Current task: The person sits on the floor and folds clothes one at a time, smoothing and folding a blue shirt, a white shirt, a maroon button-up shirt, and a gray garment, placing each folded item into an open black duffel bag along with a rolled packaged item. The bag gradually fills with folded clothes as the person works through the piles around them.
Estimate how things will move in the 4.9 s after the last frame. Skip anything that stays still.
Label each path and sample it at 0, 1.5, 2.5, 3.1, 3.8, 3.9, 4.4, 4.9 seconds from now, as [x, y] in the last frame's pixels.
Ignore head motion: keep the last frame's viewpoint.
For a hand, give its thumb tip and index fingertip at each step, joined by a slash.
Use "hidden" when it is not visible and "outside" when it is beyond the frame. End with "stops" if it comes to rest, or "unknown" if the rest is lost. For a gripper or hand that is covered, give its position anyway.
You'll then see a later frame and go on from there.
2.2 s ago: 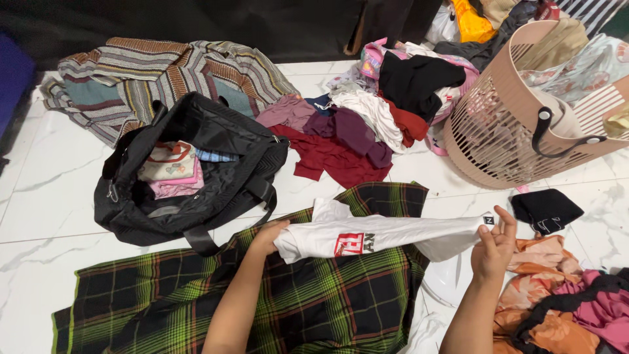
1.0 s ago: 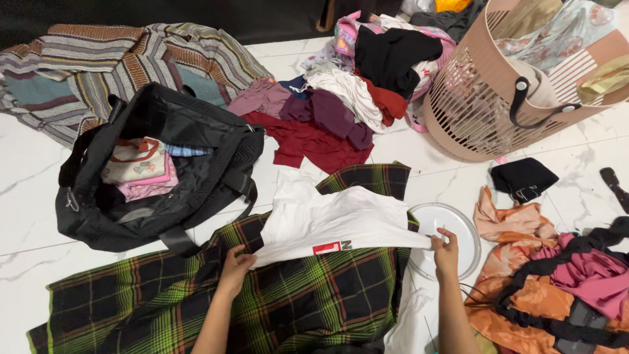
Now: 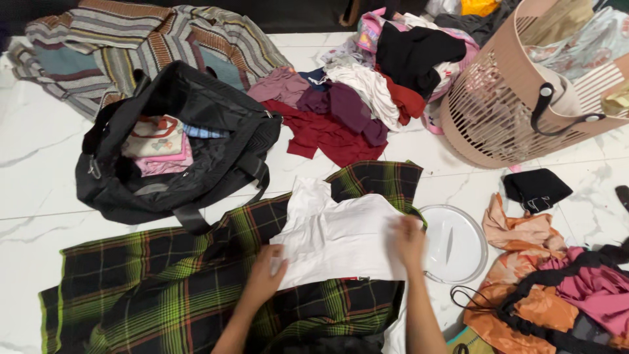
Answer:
white T-shirt with red print: [340, 240] [341, 239] [347, 245] [346, 252] [340, 249] stops
left hand: [286, 262]/[281, 250] [302, 206]/[288, 209] [273, 249]/[277, 237] [295, 220]/[286, 227] [290, 235]/[277, 236] [290, 239]/[278, 235] [288, 231]/[282, 210] [370, 260]/[357, 225]
right hand: [400, 222]/[399, 217] [365, 194]/[365, 192] [440, 259]/[437, 253] [423, 238]/[413, 242] [405, 225]/[415, 218] [362, 222]/[365, 212] [331, 236]/[333, 214] [408, 270]/[394, 272]

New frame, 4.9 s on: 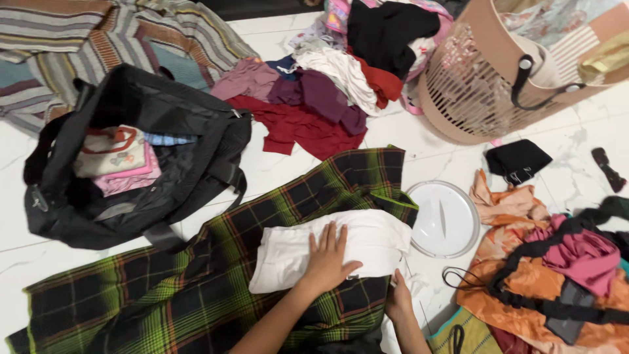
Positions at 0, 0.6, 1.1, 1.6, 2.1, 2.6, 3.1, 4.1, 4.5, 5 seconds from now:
white T-shirt with red print: [332, 250] [345, 251] [298, 264] [302, 261] [302, 263] [349, 251] [350, 250] [330, 250] [301, 244] [232, 206]
left hand: [360, 263]/[344, 227] [390, 298]/[387, 249] outside/[361, 322] [333, 266]/[306, 239] [362, 297]/[332, 244] [386, 302]/[368, 245] [372, 310]/[367, 303] [325, 248]/[322, 234] [308, 251]/[293, 228] [220, 198]/[201, 182]
right hand: [399, 265]/[385, 267] [448, 254]/[436, 244] [285, 287]/[286, 255] [348, 251]/[355, 217] [343, 249]/[351, 226] [388, 247]/[403, 217] [364, 250]/[362, 223] [347, 248]/[346, 235] [317, 239]/[315, 226] [262, 201]/[265, 188]

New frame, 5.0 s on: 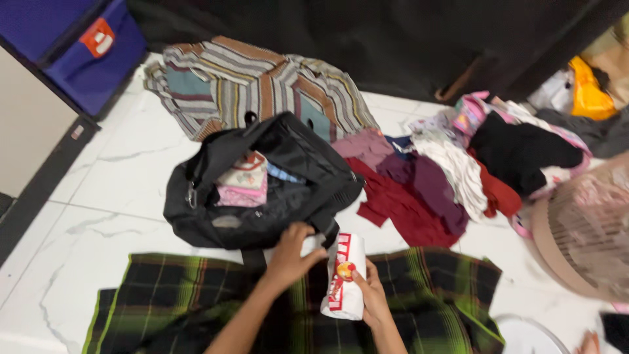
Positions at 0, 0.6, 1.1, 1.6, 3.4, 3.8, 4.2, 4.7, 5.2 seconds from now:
white T-shirt with red print: [345, 276] [298, 216] [277, 141] [268, 137] [278, 183] stops
maroon button-up shirt: [402, 209] [402, 209] [402, 209] [402, 209] [537, 63] [415, 217] [335, 243] [308, 269] [312, 273]
black duffel bag: [258, 186] [267, 168] [251, 145] [251, 144] [255, 219] stops
left hand: [322, 253]/[310, 231] [284, 108]/[285, 104] [258, 101]/[262, 92] [266, 108]/[270, 94] [404, 196]/[375, 150] [356, 178]/[357, 172] [341, 202]/[348, 183] [273, 248]/[279, 228] [292, 264]/[294, 240]
right hand: [353, 270]/[357, 257] [309, 232]/[307, 216] [287, 142]/[278, 132] [274, 157]/[278, 145] outside outside [429, 261]/[435, 250] [348, 286]/[349, 284] [350, 322]/[350, 304]

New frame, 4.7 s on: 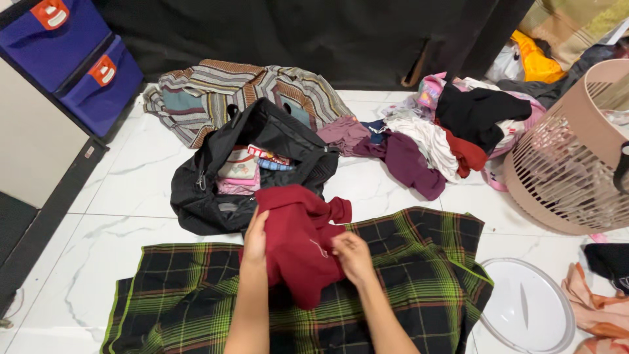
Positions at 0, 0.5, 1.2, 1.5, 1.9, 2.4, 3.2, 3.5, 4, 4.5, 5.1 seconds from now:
maroon button-up shirt: [301, 239] [304, 240] [296, 247] [296, 248] [295, 254] [352, 225] [329, 223] [319, 242] [321, 236] [317, 259] [299, 249]
left hand: [265, 214]/[269, 199] [282, 223]/[283, 205] [267, 227]/[264, 210] [288, 223]/[287, 209] [282, 210]/[293, 202] [368, 229]/[353, 191] [342, 247]/[342, 232] [367, 283]/[366, 272] [364, 305]/[369, 294] [295, 238]/[291, 241] [246, 237]/[242, 231]
right hand: [336, 242]/[337, 241] [339, 266]/[337, 251] [495, 216]/[524, 219] [417, 217]/[418, 209] [347, 256]/[338, 257] [433, 217]/[377, 182] [347, 190]/[336, 188] [318, 222]/[309, 219] [298, 223]/[292, 214] [302, 258]/[296, 244] [445, 233]/[447, 225]

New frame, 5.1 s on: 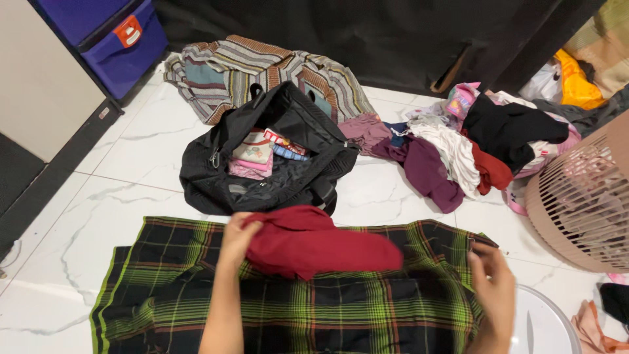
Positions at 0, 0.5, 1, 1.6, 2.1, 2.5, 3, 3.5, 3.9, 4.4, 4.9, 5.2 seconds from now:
maroon button-up shirt: [311, 244] [310, 243] [356, 232] [333, 231] [307, 198] [330, 224] [348, 289] stops
left hand: [259, 225]/[256, 218] [262, 226]/[259, 226] [354, 223]/[344, 201] [309, 189]/[311, 183] [326, 176]/[324, 114] [262, 168]/[257, 147] outside [344, 247]/[331, 231] [347, 262]/[337, 243] [338, 243]/[345, 243] [342, 250]/[350, 248] [335, 237]/[336, 230]
right hand: [471, 251]/[474, 243] [365, 195]/[371, 177] [364, 221]/[356, 202] [387, 192]/[387, 188] [336, 207]/[340, 196] [381, 281]/[370, 270] [324, 263]/[327, 242] [349, 253]/[350, 236] [370, 241]/[363, 238] [358, 250]/[361, 240] [368, 241]/[362, 246] [351, 254]/[358, 244]

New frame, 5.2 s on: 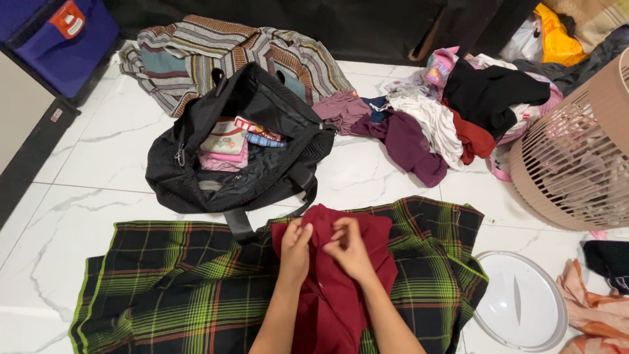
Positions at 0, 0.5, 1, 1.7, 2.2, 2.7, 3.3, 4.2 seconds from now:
left hand: [309, 225]/[311, 218] [328, 229]/[312, 228] [296, 228]/[301, 223] [293, 229]/[304, 230] [293, 216]/[291, 197] [286, 216]/[279, 193] [316, 224]/[317, 204] [319, 243]/[309, 231]
right hand: [328, 240]/[335, 230] [339, 235]/[343, 236] [358, 240]/[358, 240] [361, 227]/[361, 229] [329, 262]/[333, 254] [338, 273]/[341, 269] [333, 228]/[334, 219] [344, 222]/[341, 223]

